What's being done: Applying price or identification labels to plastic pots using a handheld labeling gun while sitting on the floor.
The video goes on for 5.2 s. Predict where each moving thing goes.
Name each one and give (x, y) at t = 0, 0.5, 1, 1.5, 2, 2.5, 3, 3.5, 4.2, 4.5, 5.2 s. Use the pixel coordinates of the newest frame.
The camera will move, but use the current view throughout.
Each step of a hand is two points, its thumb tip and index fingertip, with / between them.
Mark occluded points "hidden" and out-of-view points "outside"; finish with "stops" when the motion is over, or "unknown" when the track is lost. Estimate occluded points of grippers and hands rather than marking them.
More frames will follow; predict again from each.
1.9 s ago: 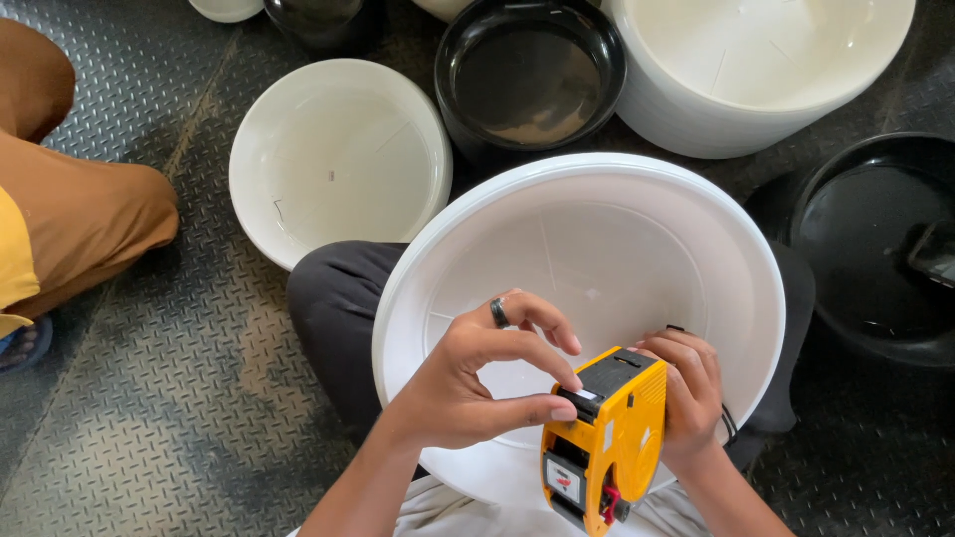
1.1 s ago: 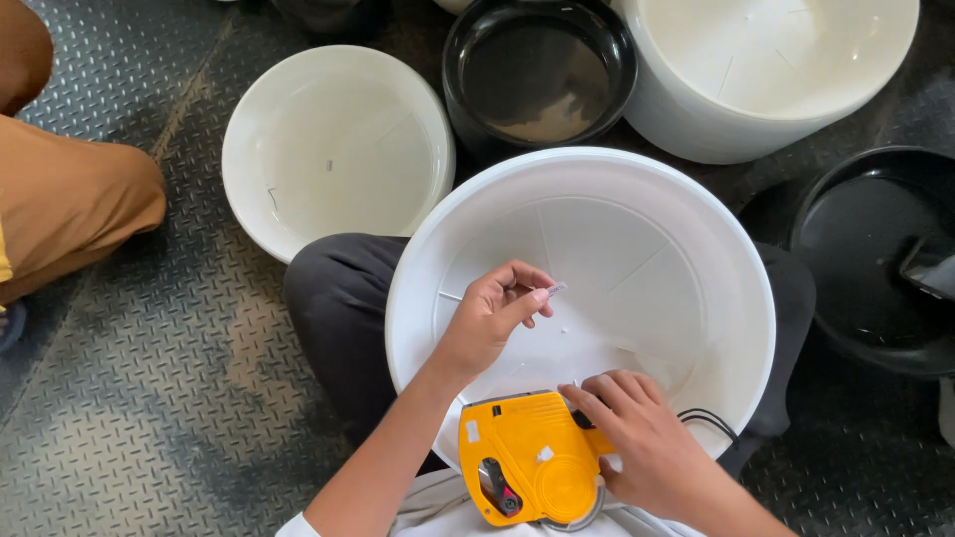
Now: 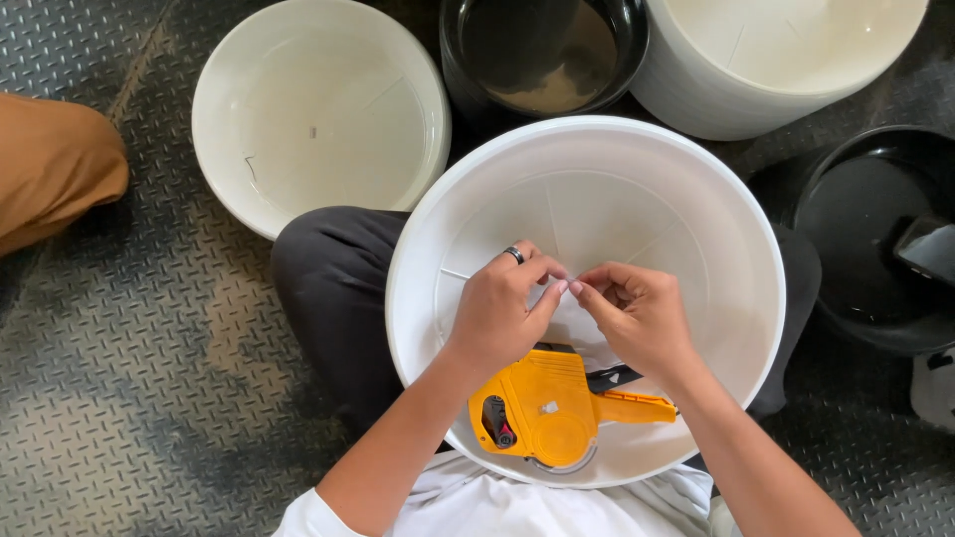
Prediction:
yellow labeling gun: (540, 407) (540, 407) (540, 407) (540, 407) (540, 407) (533, 405) (773, 284) (789, 276) (771, 271) (773, 271) (764, 277)
white plastic pot saucer: (585, 300) (585, 300) (585, 300) (585, 300) (585, 300) (594, 312) (312, 109) (269, 84) (312, 118) (332, 121) (332, 121)
small white price label: (570, 280) (570, 279) (572, 281) (577, 284) (577, 284) (577, 284) (282, 87) (256, 92) (297, 125) (315, 129) (315, 129)
left hand: (561, 285)/(562, 277) (562, 280)/(559, 279) (562, 274)/(554, 278) (551, 271)/(532, 273) (493, 272)/(478, 266) (421, 276)/(403, 297) (127, 206)/(118, 185) (204, 192)/(197, 190) (257, 206)/(250, 208) (279, 238)/(269, 248) (713, 110)/(728, 62)
right hand: (580, 290)/(575, 292) (585, 283)/(583, 284) (587, 282)/(586, 284) (602, 276)/(609, 277) (607, 302)/(613, 301) (605, 431)/(602, 380) (740, 347)/(821, 330) (734, 321)/(795, 327) (724, 319)/(793, 319) stops

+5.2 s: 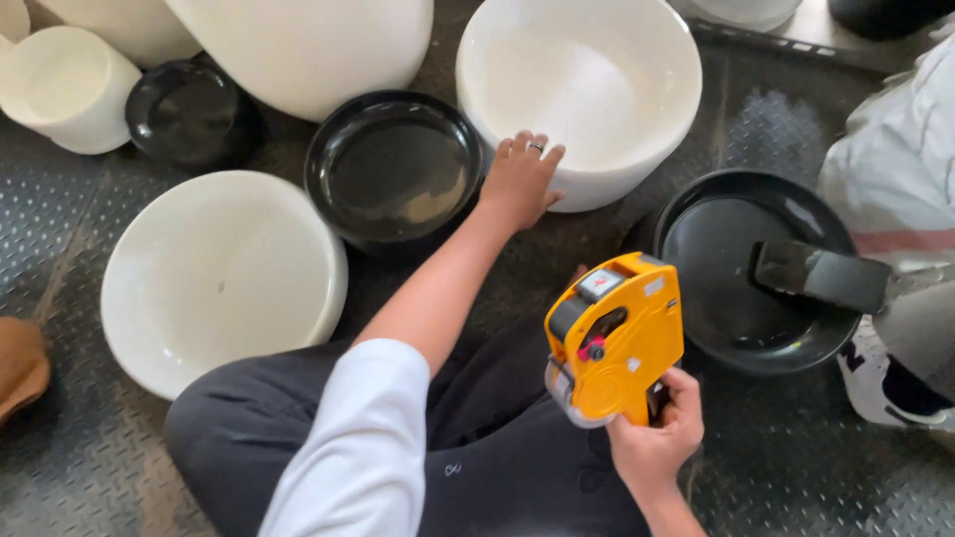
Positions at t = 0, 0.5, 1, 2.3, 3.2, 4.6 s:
yellow labeling gun: (618, 342) (611, 339) (602, 337) (596, 337) (591, 336) (560, 469)
white plastic pot saucer: (579, 78) (579, 78) (581, 63) (586, 61) (600, 31) (605, 45)
left hand: (559, 194)/(556, 154) (567, 184)/(547, 182) (571, 173)/(550, 172) (562, 151)/(569, 146) (593, 111)/(586, 91) (606, 128)/(607, 115)
right hand: (601, 387)/(651, 373) (597, 375)/(645, 361) (594, 378)/(640, 364) (591, 376)/(639, 362) (593, 379)/(638, 364) (637, 481)/(621, 434)

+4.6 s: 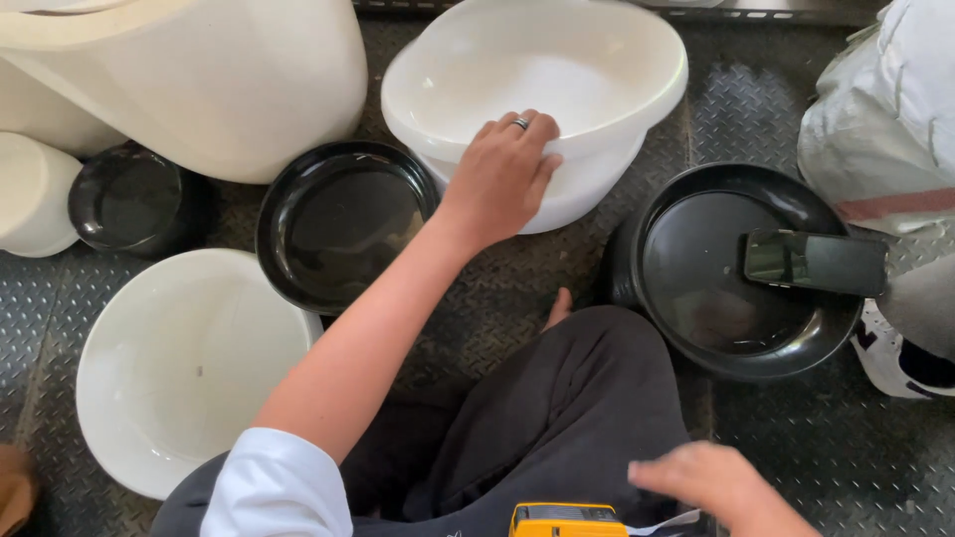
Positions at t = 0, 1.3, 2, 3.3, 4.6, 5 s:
yellow labeling gun: (567, 524) (567, 524) (567, 524) (567, 524) (851, 492) (583, 517)
white plastic pot saucer: (534, 78) (536, 114) (558, 128) (371, 422) (502, 436) (498, 439)
left hand: (554, 160)/(553, 147) (558, 204)/(556, 188) (569, 236)/(560, 211) outside outside outside
right hand: (653, 525)/(630, 472) (596, 200)/(594, 205) (592, 186)/(580, 190) (533, 212)/(554, 173) (846, 530)/(801, 507) outside

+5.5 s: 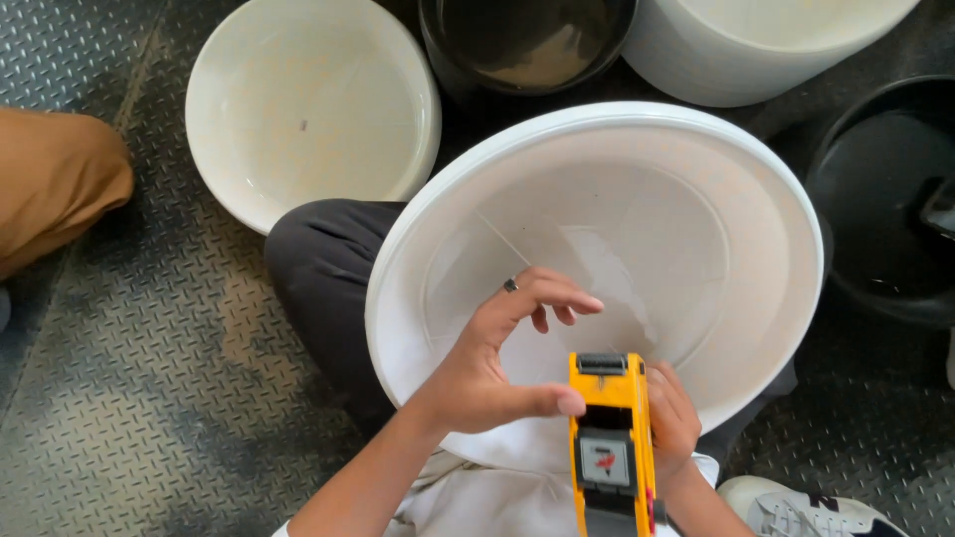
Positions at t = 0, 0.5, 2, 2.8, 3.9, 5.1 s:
yellow labeling gun: (610, 445) (620, 442) (523, 440) (519, 416) stops
small white price label: hidden hidden (543, 268) (553, 292) (551, 273) (557, 269)
left hand: (582, 403)/(594, 312) (601, 434)/(621, 323) (531, 289)/(540, 271) (547, 287)/(551, 283) (542, 284)/(545, 274) (520, 277)/(531, 260)
right hand: (613, 404)/(615, 391) (630, 393)/(639, 426) (562, 409)/(574, 389) (560, 308)/(566, 292) (573, 274)/(570, 282) (585, 323)/(601, 309)

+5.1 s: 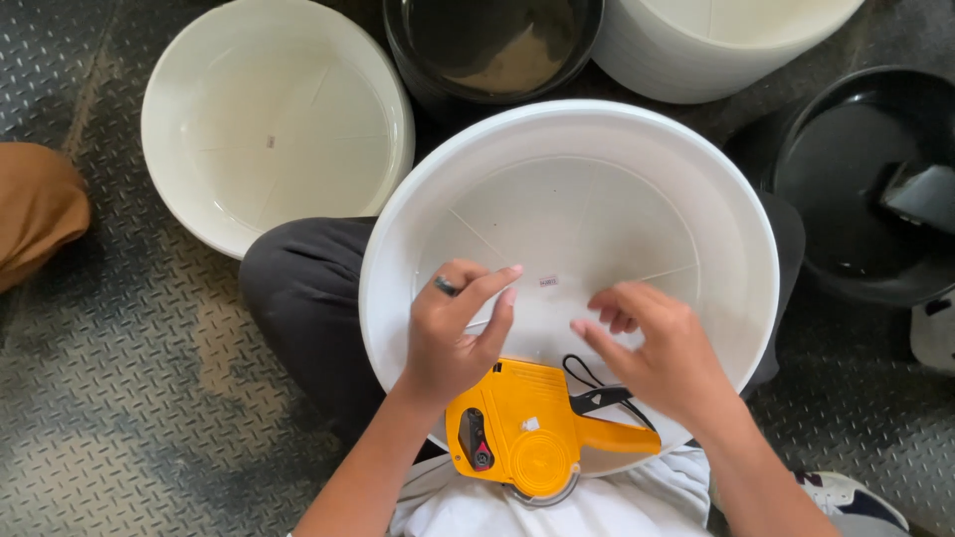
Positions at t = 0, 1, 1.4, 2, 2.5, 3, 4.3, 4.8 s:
yellow labeling gun: (518, 427) (675, 323) (760, 253) (770, 249) (771, 245) (768, 251) (607, 400) (607, 400)
white plastic pot saucer: (570, 286) (383, 177) (169, 69) (209, 88) (256, 109) (265, 127) (274, 137) (274, 137)
white plastic pot saucer: (734, 12) (734, 12) (734, 12) (734, 12) (734, 12) (734, 12) (734, 12) outside
small white price label: (548, 280) (360, 173) (159, 80) (203, 97) (250, 118) (259, 138) (277, 141) (277, 141)
left hand: (510, 290)/(520, 273) (179, 251)/(178, 223) (113, 222)/(90, 211) (173, 207)/(157, 204) (213, 215)/(207, 214) (225, 235)/(194, 236) (485, 233)/(494, 229) (490, 229)/(493, 226)
right hand: (577, 330)/(592, 315) (689, 358)/(752, 332) (728, 305)/(784, 305) (731, 297)/(778, 303) (732, 297)/(779, 299) (729, 303)/(782, 300) (676, 55)/(695, 37) (690, 43)/(702, 30)

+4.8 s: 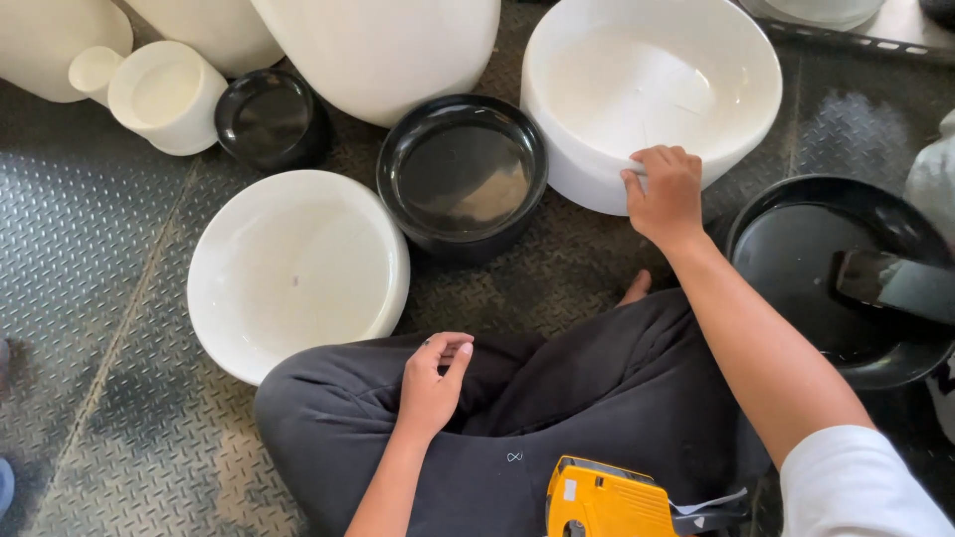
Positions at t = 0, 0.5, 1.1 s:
white plastic pot saucer: (652, 82) (645, 123) (490, 304)
left hand: (468, 345)/(473, 341) (465, 347)/(471, 342) (386, 376)/(397, 329)
right hand: (626, 173)/(633, 163) (625, 201)/(661, 192) (584, 442)/(596, 392)

